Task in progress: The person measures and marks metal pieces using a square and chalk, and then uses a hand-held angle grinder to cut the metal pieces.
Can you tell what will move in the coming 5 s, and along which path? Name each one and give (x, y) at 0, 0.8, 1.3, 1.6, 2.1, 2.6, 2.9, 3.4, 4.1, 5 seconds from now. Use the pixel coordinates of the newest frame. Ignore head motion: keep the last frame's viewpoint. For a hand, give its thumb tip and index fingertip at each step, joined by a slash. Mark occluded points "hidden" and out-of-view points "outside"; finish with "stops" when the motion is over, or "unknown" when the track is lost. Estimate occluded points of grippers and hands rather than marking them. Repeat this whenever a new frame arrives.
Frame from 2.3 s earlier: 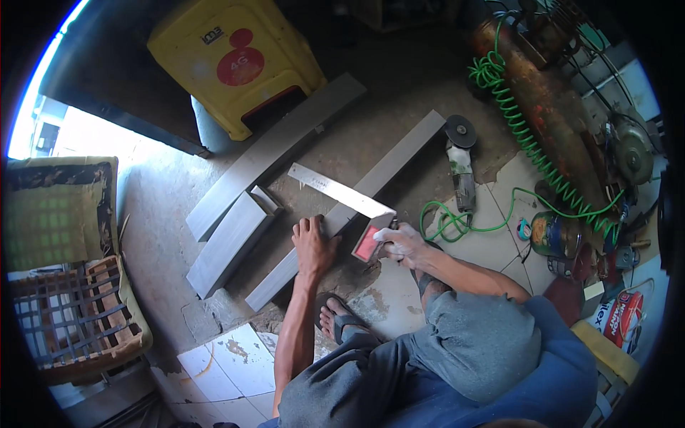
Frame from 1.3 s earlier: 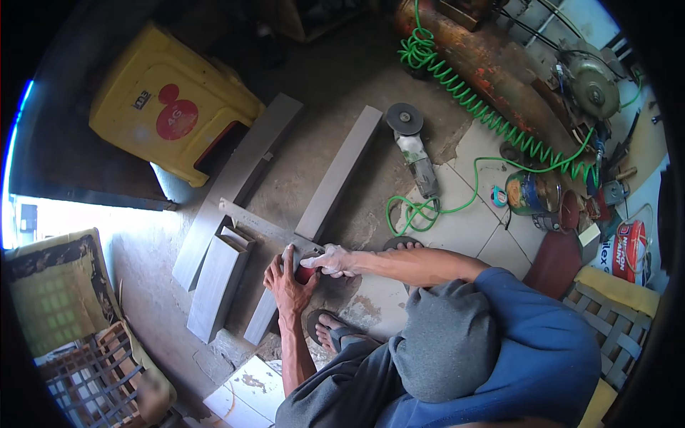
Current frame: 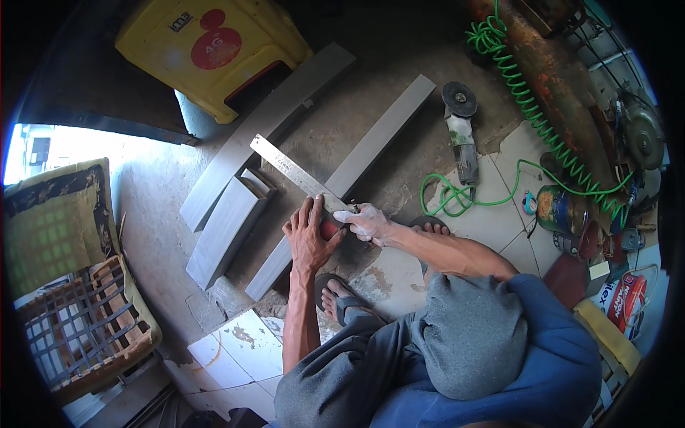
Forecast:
steel try square with red handle: (309, 185) (305, 181) (304, 183) (313, 187) (345, 179) (313, 191) (312, 190) (313, 189) (310, 187) (332, 192)
small thin marking tool: hidden (348, 192) hidden hidden hidden (361, 213) (362, 214) (364, 213) (337, 183) hidden
left hand: (342, 232)/(318, 194) (340, 234)/(322, 194) (339, 235)/(319, 196) (315, 241)/(295, 208) (322, 245)/(302, 223) (353, 242)/(327, 200) (355, 241)/(328, 199) (353, 239)/(329, 198) (348, 240)/(331, 199) (324, 243)/(292, 211)
right hand: (335, 213)/(343, 218) (334, 187)/(333, 183) (361, 211)/(370, 208) (351, 205)/(351, 205) (374, 202)/(372, 206) (348, 214)/(350, 211) (349, 212)/(351, 211) (350, 212)/(351, 211) (329, 186)/(326, 177) (367, 216)/(367, 215)

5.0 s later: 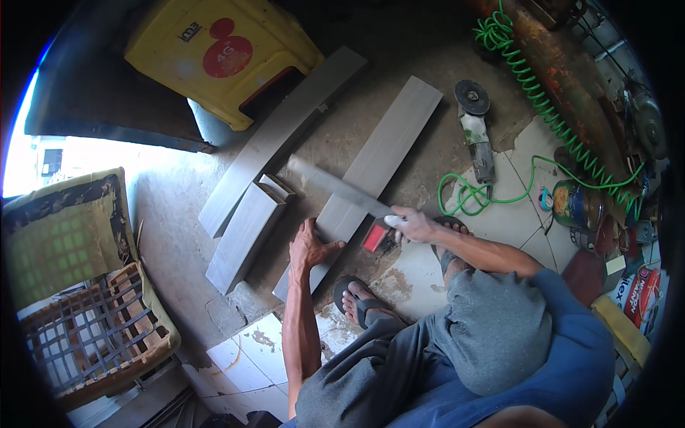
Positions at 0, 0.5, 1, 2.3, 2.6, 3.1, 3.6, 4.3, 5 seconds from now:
steel try square with red handle: (349, 195) (355, 176) (320, 186) (320, 183) (319, 181) (320, 182) (322, 183) (339, 178) hidden
rectangular metal tube: (358, 189) (349, 191) (351, 188) (352, 188) (349, 187) (352, 184) (353, 183) (352, 188) (340, 187)
left hand: (342, 245)/(310, 215) (334, 233)/(312, 216) (369, 235)/(335, 193) (359, 233)/(334, 194) (357, 233)/(334, 194) (355, 235)/(335, 197) (355, 234)/(336, 196) (347, 232)/(313, 201) (318, 228)/(301, 205)
right hand: (385, 218)/(385, 216) (390, 210)/(386, 211) (357, 213)/(357, 218) (364, 190)/(373, 195) (354, 176)/(355, 181) (351, 187)/(349, 182) (359, 190)/(356, 186) (390, 210)/(383, 198) (506, 180)/(520, 161)

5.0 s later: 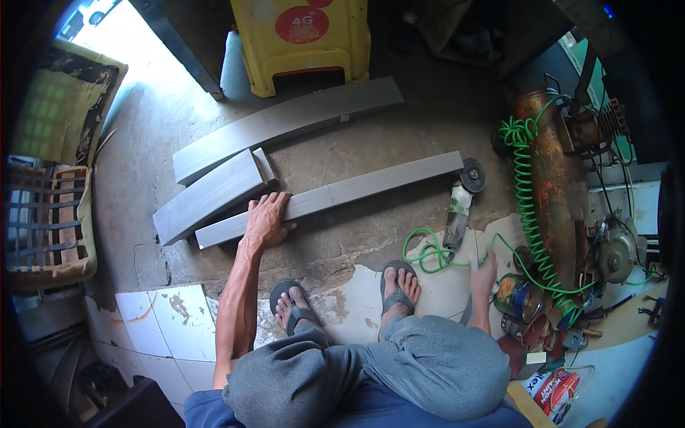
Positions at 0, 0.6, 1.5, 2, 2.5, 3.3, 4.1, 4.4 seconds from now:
angle grinder with green cord: (461, 201) (460, 208) (403, 207) (385, 219) (362, 211) stops
left hand: (286, 224)/(282, 195) (292, 221)/(287, 188) (398, 284)/(378, 231) (362, 272)/(352, 230) (303, 216)/(290, 192) stops
right hand: (465, 256)/(483, 245) (451, 214)/(452, 212) (408, 208)/(387, 198) (387, 220)/(380, 215) (357, 216)/(359, 208) stops

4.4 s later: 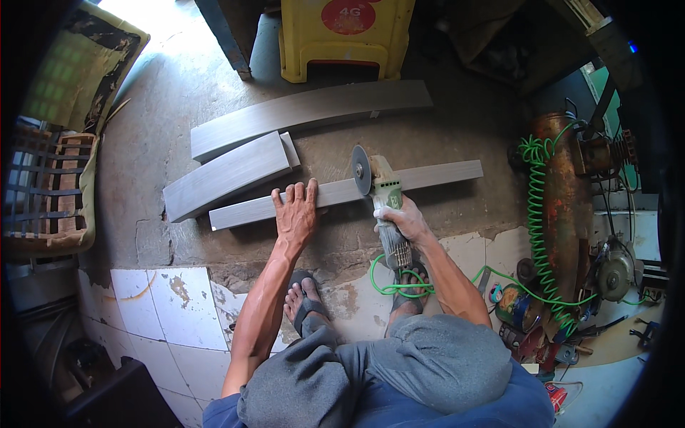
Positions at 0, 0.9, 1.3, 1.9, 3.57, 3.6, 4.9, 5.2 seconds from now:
rectangular metal tube: (344, 192) (344, 188) (343, 185) (341, 184) (334, 202) stops
angle grinder with green cord: (387, 204) (389, 207) (389, 207) (396, 217) (371, 203) (372, 204) (375, 212) (377, 216)
left hand: (320, 205)/(311, 177) (321, 203)/(314, 173) (321, 199)/(314, 170) (322, 197)/(315, 168) (308, 232)/(324, 189) stops
right hand: (377, 209)/(379, 200) (378, 215)/(379, 204) (379, 214)/(380, 205) (387, 224)/(389, 218) (361, 205)/(363, 194) (361, 205)/(363, 194) (364, 216)/(368, 201) (366, 222)/(371, 206)

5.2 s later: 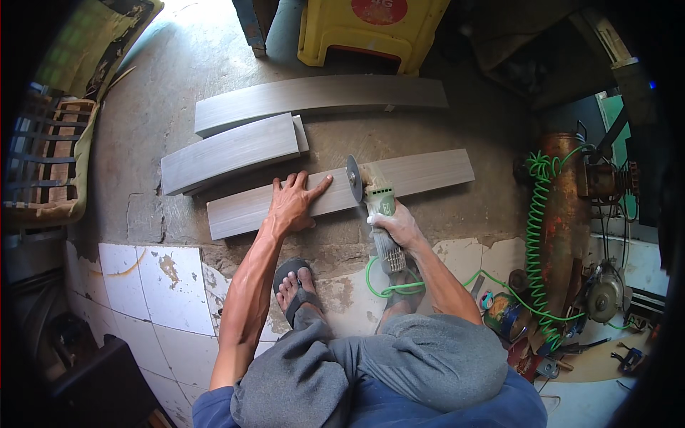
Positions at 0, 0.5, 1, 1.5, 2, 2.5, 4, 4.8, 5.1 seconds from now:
rectangular metal tube: (339, 189) (338, 189) (338, 188) (337, 188) (336, 186) (335, 184) (322, 193) (290, 163) (291, 202)
angle grinder with green cord: (381, 212) (384, 218) (386, 223) (387, 228) (387, 229) (386, 234) (455, 236) (454, 238) (434, 239)
left hand: (308, 222)/(330, 175) (309, 224)/(331, 174) (308, 224)/(331, 173) (307, 223)/(330, 172) (307, 220)/(329, 168) (307, 219)/(328, 167) (291, 221)/(326, 188) (308, 189)/(350, 153) (312, 219)/(352, 183)
right hand: (370, 216)/(375, 201) (374, 225)/(377, 209) (375, 232)/(378, 218) (376, 238)/(379, 222) (377, 238)/(381, 223) (376, 245)/(381, 231) (452, 242)/(446, 234) (451, 246)/(445, 234) (424, 245)/(425, 234)

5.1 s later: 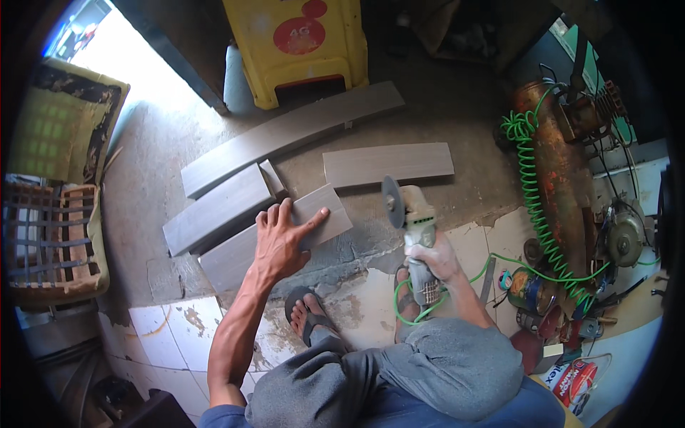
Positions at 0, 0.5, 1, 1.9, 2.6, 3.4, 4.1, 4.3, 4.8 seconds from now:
rectangular metal tube: (276, 239) (285, 245) (288, 249) (291, 254) (287, 252) (287, 257) (283, 241) stops
angle grinder with green cord: (418, 238) (390, 261) (388, 257) (387, 253) (385, 255) (393, 253) (389, 256) stops
left hand: (301, 248)/(324, 207) (308, 251)/(331, 221) (313, 255)/(336, 226) (316, 261)/(342, 232) (314, 257)/(336, 228) (316, 259)/(308, 220) (306, 239)/(305, 212) stops
right hand: (409, 246)/(410, 235) (379, 271)/(384, 259) (376, 269)/(383, 255) (375, 262)/(380, 248) (374, 263)/(380, 251) stops

